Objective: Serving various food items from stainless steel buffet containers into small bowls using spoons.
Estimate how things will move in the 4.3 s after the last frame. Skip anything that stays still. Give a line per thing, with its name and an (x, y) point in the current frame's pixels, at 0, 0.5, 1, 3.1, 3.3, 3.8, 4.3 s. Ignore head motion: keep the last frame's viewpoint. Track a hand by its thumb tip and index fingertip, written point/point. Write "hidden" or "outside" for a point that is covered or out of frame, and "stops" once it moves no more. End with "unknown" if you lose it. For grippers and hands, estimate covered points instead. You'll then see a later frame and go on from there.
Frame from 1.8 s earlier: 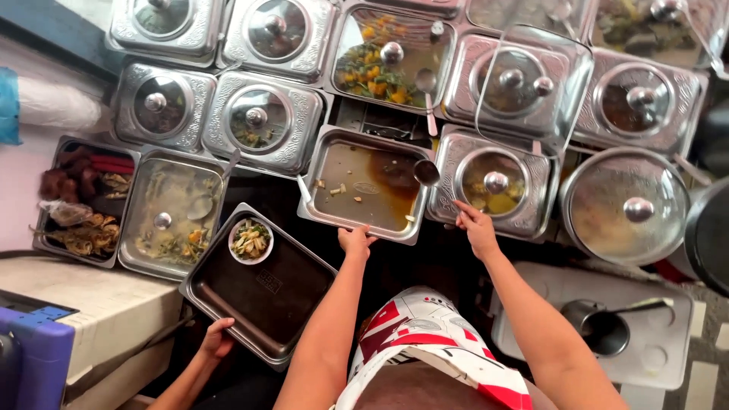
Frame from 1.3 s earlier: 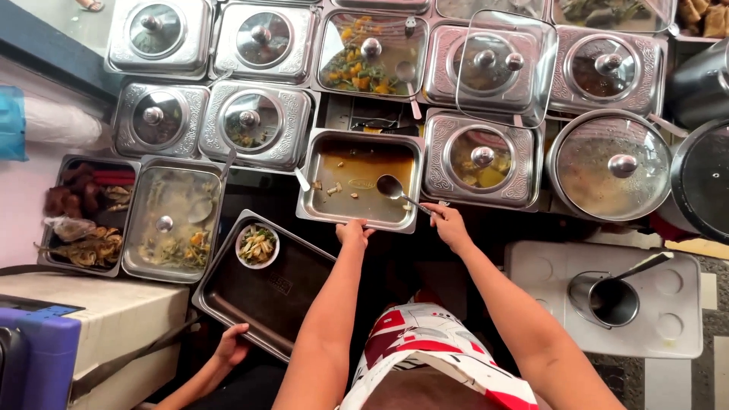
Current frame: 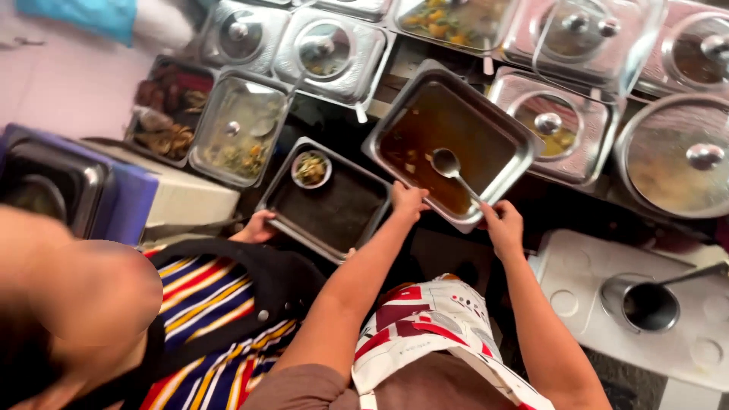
steel pan of brown sauce: (451, 145) (513, 226) (556, 312) hidden (620, 278) hidden hidden
round metal serving spoon: (464, 184) (520, 268) (570, 352) (604, 307) (604, 307) hidden hidden
left hand: (426, 189)/(412, 184) (471, 259)/(452, 242) (508, 319)/(493, 295) (462, 295)/(459, 308) (456, 290)/(459, 309) (410, 249)/(410, 260) (321, 228)/(320, 229)
right hand: (482, 202)/(485, 209) (523, 291)/(524, 300) (562, 365)/(552, 377) unknown

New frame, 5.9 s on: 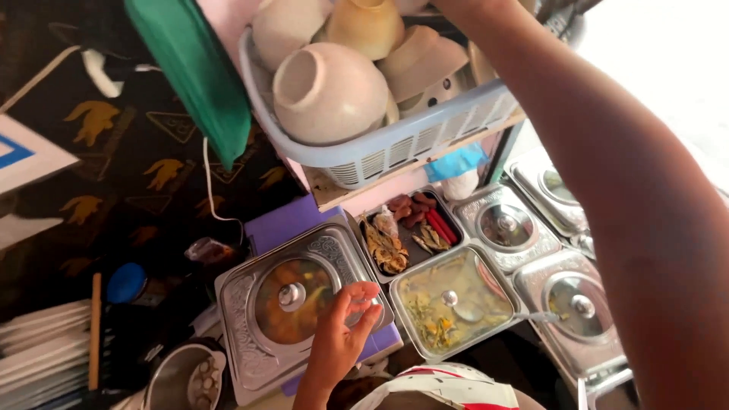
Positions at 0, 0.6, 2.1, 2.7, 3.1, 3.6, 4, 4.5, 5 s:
small white bowl: hidden (432, 320) (448, 284) (424, 376) (429, 369) (431, 367) (434, 333) (450, 298) (446, 299)
clear rectangular lid with knob: (453, 301) (453, 301) (602, 237) (603, 244) stops
long metal serving spoon: (507, 315) (507, 315) (507, 315) (498, 308) (480, 297) (472, 335) (486, 302) (468, 281) hidden
left hand: (378, 309)/(375, 295) (420, 316)/(420, 286) (457, 305)/(426, 279) (431, 394)/(409, 376) (434, 383)/(411, 366) (436, 382)/(413, 366) (440, 346)/(414, 326) (449, 314)/(430, 298) (446, 311)/(430, 297)

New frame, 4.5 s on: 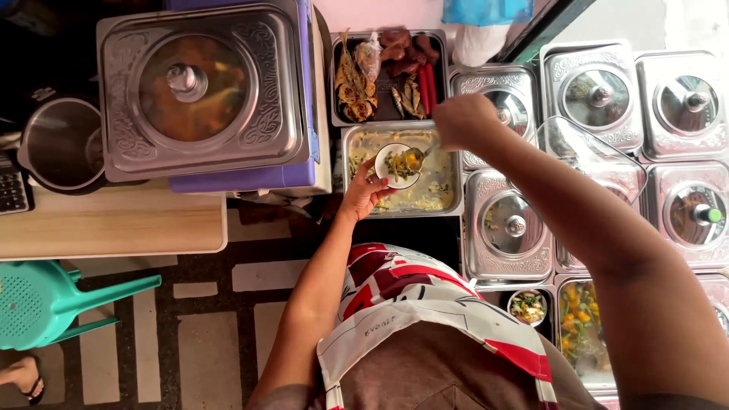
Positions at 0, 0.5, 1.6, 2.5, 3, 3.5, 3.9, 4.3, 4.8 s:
small white bowl: (398, 165) (393, 164) (373, 191) (358, 216) (354, 206) (389, 162) stops
long metal serving spoon: (424, 155) hidden (433, 149) (393, 200) (413, 180) (425, 166) (424, 165) (421, 168) (443, 169)
left hand: (389, 179)/(378, 157) (387, 175)/(378, 156) (364, 206)/(353, 183) (352, 231)/(340, 212) (349, 220)/(336, 200) (380, 177)/(368, 154) (377, 177)/(367, 157) (372, 177)/(363, 161) (371, 177)/(360, 164)
right hand: (452, 137)/(449, 135) (409, 140)/(410, 148) (453, 162)/(446, 157) (422, 204)/(413, 203) (447, 192)/(440, 186) (464, 192)/(448, 182) (468, 185)/(447, 179) (467, 186)/(446, 181) (477, 184)/(464, 174)

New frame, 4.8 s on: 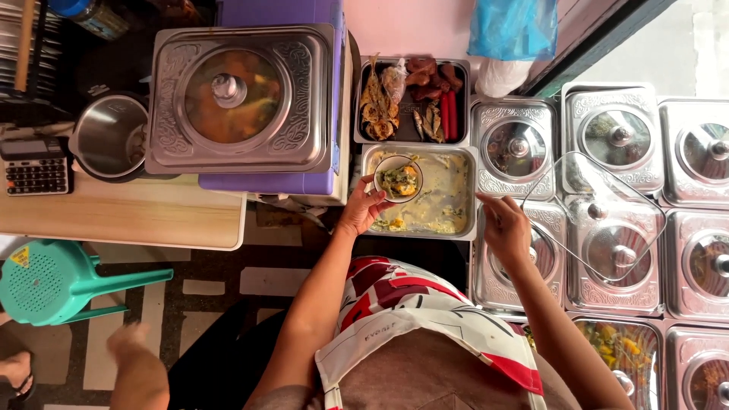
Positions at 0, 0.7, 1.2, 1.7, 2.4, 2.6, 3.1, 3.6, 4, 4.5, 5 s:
small white bowl: (399, 179) (393, 177) (370, 210) (359, 214) (361, 212) (361, 214) (361, 214) (362, 214) (362, 215) (347, 230) (340, 233)
long metal serving spoon: (452, 189) (434, 190) (445, 174) (470, 180) (419, 199) (447, 189) (404, 178) (457, 191) (437, 229) (407, 228) (391, 219)
left hand: (384, 192)/(375, 179) (381, 190)/(370, 178) (360, 222)/(350, 209) (352, 227)/(340, 215) (354, 225)/(343, 212) (353, 226)/(342, 213) (353, 225)/(341, 213) (353, 226)/(342, 214) (354, 225)/(343, 214) (338, 243)/(327, 229) (332, 246)/(319, 233)
right hand: (486, 207)/(473, 197) (466, 219)/(453, 208) (466, 195)/(457, 187) (479, 221)/(473, 201) (440, 219)/(432, 209) (453, 213)/(447, 200) (432, 196)/(412, 180) (487, 221)/(472, 208) (455, 244)/(447, 241) (433, 245)/(421, 235) (420, 235)/(413, 226)

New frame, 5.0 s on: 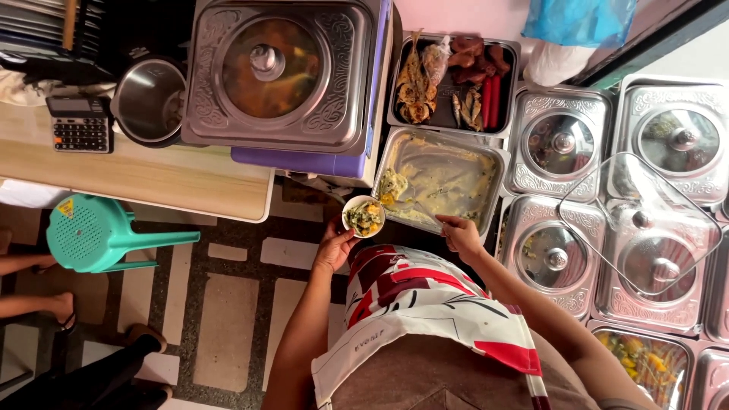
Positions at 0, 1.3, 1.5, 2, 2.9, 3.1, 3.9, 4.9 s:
small white bowl: (363, 216) (406, 190) (388, 199) (367, 209) (382, 206) (403, 195) (389, 200) (376, 203)
long metal serving spoon: (417, 206) (445, 191) (459, 176) (420, 187) (447, 196) (451, 199) (494, 179) (440, 231)
left hand: (355, 229)/(343, 214) (391, 202)/(385, 182) (376, 211)/(367, 193) (357, 220)/(347, 207) (370, 219)/(361, 202) (389, 208)/(381, 188) (378, 214)/(368, 194) (365, 218)/(355, 200)
right hand: (446, 226)/(439, 216) (499, 216)/(468, 201) (491, 198)/(471, 187) (450, 206)/(436, 195) (486, 216)/(474, 204) (486, 226)/(469, 209) (504, 228)/(499, 199) (473, 266)/(458, 242)

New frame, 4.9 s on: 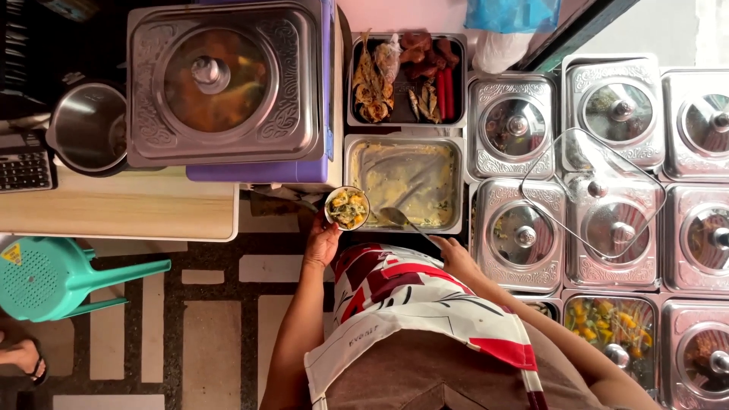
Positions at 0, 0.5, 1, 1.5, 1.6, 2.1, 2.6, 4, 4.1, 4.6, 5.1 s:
small white bowl: (347, 207) (355, 214) (356, 211) (358, 197) (355, 199) (337, 224) (335, 224) (380, 184) (373, 190) (330, 233) (326, 231)
long metal serving spoon: (413, 227) (417, 203) (415, 208) (400, 196) (407, 192) (405, 195) (400, 210) (425, 165) (433, 157) (404, 162) (394, 159)
steel pan of creamy vegetables: (403, 183) (405, 188) (415, 193) (416, 179) (416, 178) (412, 174) stops
left hand: (338, 223)/(327, 206) (346, 228)/(335, 211) (348, 223)/(337, 207) (349, 210)/(338, 194) (345, 213)/(335, 196) (327, 237)/(318, 221) (325, 238)/(316, 225) (366, 196)/(358, 177) (359, 203)/(351, 184) (318, 247)/(310, 231) (315, 246)/(306, 232)
right hand: (449, 256)/(432, 235) (451, 201)/(450, 207) (439, 210)/(442, 212) (422, 197)/(416, 199) (436, 199)/(426, 198) (438, 213)/(420, 203) (430, 216)/(419, 209) (485, 184)/(456, 172) (483, 177)/(460, 164) (426, 185)/(410, 167) (420, 191)/(403, 166)

